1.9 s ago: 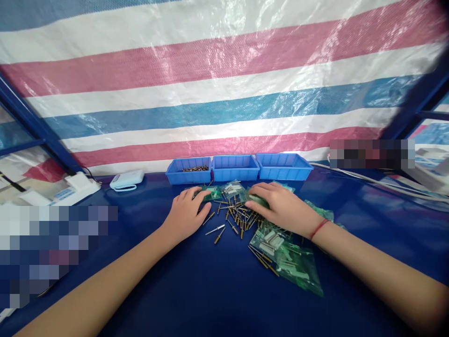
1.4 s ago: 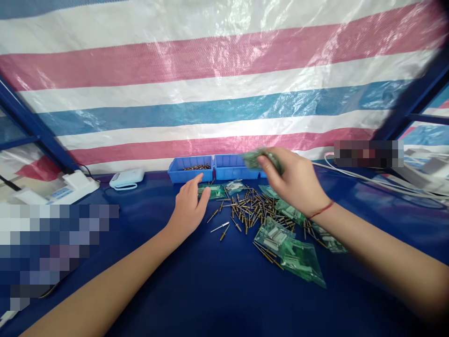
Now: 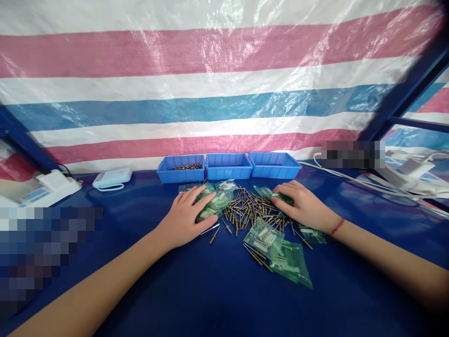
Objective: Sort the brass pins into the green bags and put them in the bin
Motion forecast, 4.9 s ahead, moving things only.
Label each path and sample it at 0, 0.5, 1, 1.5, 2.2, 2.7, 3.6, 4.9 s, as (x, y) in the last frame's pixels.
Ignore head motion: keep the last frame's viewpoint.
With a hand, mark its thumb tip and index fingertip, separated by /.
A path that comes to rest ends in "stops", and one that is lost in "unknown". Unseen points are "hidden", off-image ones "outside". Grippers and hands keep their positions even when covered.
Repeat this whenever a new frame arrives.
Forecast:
loose bunch of green bags: (282, 199) (282, 195) (281, 197) (284, 198) (285, 192) (200, 180) (202, 198) (202, 198)
brass pin: hidden hidden hidden hidden hidden hidden (257, 197) (237, 216)
right hand: (272, 197)/(272, 200) (272, 189)/(270, 196) (269, 193)/(269, 195) (269, 192)/(282, 204) (273, 185)/(281, 193) (196, 168)/(202, 176) (261, 193)/(257, 200) (240, 219)/(237, 212)

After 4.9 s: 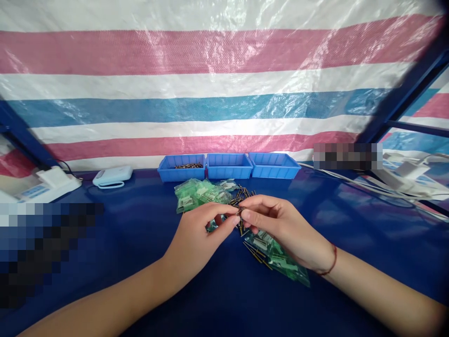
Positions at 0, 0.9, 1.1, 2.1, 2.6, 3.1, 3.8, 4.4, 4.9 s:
flat stack of green bags: (281, 257) (281, 257) (281, 257) (281, 257) (281, 257) (281, 257) (281, 257) (281, 257) (293, 249)
brass pin: (239, 213) (208, 159) hidden hidden hidden hidden hidden hidden hidden
brass pin: hidden hidden hidden (255, 197) (245, 208) (243, 208) (247, 205) hidden hidden
left hand: (234, 218)/(240, 215) (210, 165)/(207, 168) (202, 156)/(196, 150) (235, 216)/(241, 213) (241, 213)/(244, 213) (238, 210)/(242, 214) (243, 206)/(244, 206) (250, 216)/(250, 201) (242, 249)/(234, 204)
right hand: (242, 215)/(239, 209) (264, 189)/(259, 182) (263, 191)/(256, 192) (256, 197)/(256, 194) (250, 206)/(244, 200) (247, 212)/(241, 211) (255, 229)/(252, 213) (292, 219)/(292, 219) (275, 237)/(274, 233)

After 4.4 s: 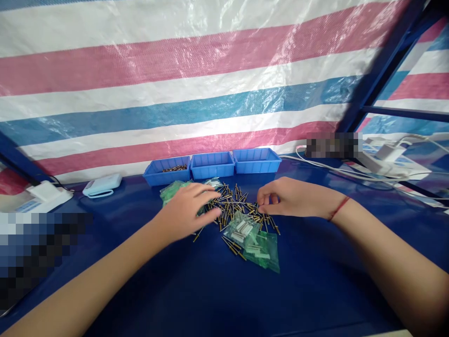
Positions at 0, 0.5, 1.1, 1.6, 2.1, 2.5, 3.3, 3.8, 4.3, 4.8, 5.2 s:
loose bunch of green bags: (175, 192) (175, 192) (184, 197) (185, 198) (190, 199) (181, 195) (168, 194) (187, 195) (182, 200) (178, 202) (174, 203)
flat stack of green bags: (253, 241) (258, 238) (255, 239) (258, 240) (288, 203) (245, 208) stops
left hand: (219, 211)/(222, 197) (213, 243)/(211, 202) (198, 225)/(195, 190) (195, 219)/(192, 185) (195, 209)/(193, 188) (185, 191)/(180, 179) (157, 179)/(164, 180) (194, 199)/(185, 179) (172, 181)/(172, 173) (145, 179)/(161, 174) (132, 178)/(148, 171)
right hand: (260, 211)/(262, 211) (239, 229)/(242, 225) (262, 256)/(251, 241) (260, 248)/(263, 239) (281, 206)/(285, 204) (277, 220)/(259, 188) (242, 236)/(227, 191) (223, 221)/(218, 207) (219, 234)/(216, 220) (197, 249)/(195, 241) (163, 256)/(152, 253)

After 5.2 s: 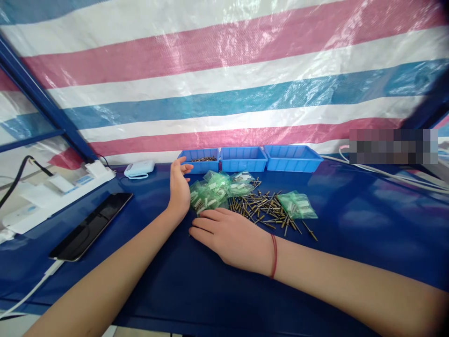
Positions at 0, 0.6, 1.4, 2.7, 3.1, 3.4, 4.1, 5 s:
brass pin: hidden hidden (258, 195) (252, 181) hidden hidden hidden hidden
brass pin: hidden hidden hidden hidden hidden (266, 197) (265, 198) (244, 146)
left hand: (175, 163)/(186, 158) (226, 188)/(221, 177) (246, 197)/(256, 200) (249, 183)/(249, 186) (243, 159)/(242, 150) (247, 190)/(253, 184) (255, 204)/(259, 202) (242, 152)/(242, 153)
right hand: (204, 238)/(192, 233) (234, 233)/(236, 237) (268, 190)/(263, 192) (279, 181)/(273, 173) (278, 195)/(268, 196) (271, 197)/(268, 204) (271, 192)/(275, 207) (278, 198)/(275, 203)

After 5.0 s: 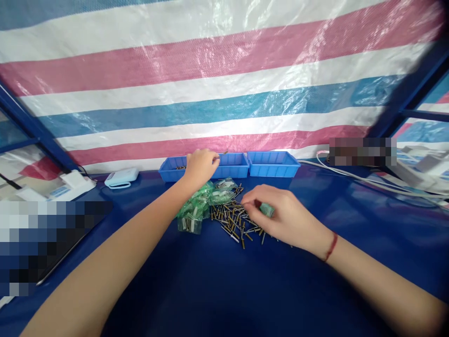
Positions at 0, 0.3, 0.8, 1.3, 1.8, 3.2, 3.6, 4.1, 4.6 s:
shiny silver pin: (234, 238) (234, 238) (222, 234) (229, 212) (229, 209) (242, 215) (244, 213) (240, 206) hidden
left hand: (220, 160)/(221, 161) (227, 180)/(228, 174) (214, 208)/(221, 207) (215, 214)/(225, 211) (220, 210)/(224, 210) (234, 217)/(241, 213) (237, 214)/(240, 215) (232, 212)/(236, 214) (220, 159)/(222, 150)
right hand: (247, 208)/(245, 212) (234, 246)/(238, 238) (231, 237)/(234, 242) (234, 214)/(238, 224) (233, 212)/(235, 223) (254, 219)/(260, 231) (247, 214)/(255, 228) (245, 204)/(250, 215) (248, 227)/(256, 230)

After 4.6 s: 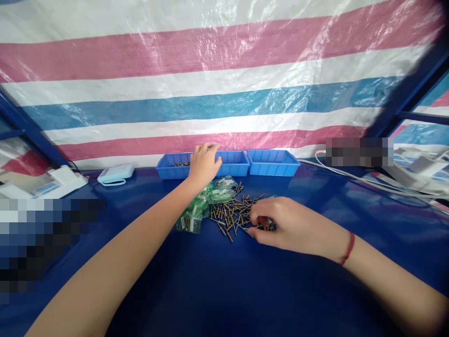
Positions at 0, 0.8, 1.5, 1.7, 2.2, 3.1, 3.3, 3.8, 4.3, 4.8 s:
brass pin: hidden (240, 210) (237, 204) (238, 202) (241, 200) hidden hidden hidden hidden hidden
brass pin: hidden hidden hidden hidden hidden (240, 222) (240, 214) (236, 210) (241, 205) hidden
left hand: (221, 156)/(223, 146) (235, 213)/(241, 210) (228, 205)/(232, 204) (229, 207)/(233, 204) (231, 205)/(234, 208) (227, 209)/(234, 200) (233, 218)/(237, 214) (231, 211)/(233, 214) (232, 214)/(236, 216) (223, 155)/(224, 151)
right hand: (252, 227)/(260, 230) (239, 211)/(237, 219) (239, 207)/(238, 209) (241, 205)/(241, 204) (244, 208)/(243, 198) (247, 221)/(247, 228) (243, 215)/(243, 224) (239, 212)/(240, 222) (240, 211)/(246, 208) (261, 201)/(253, 205)

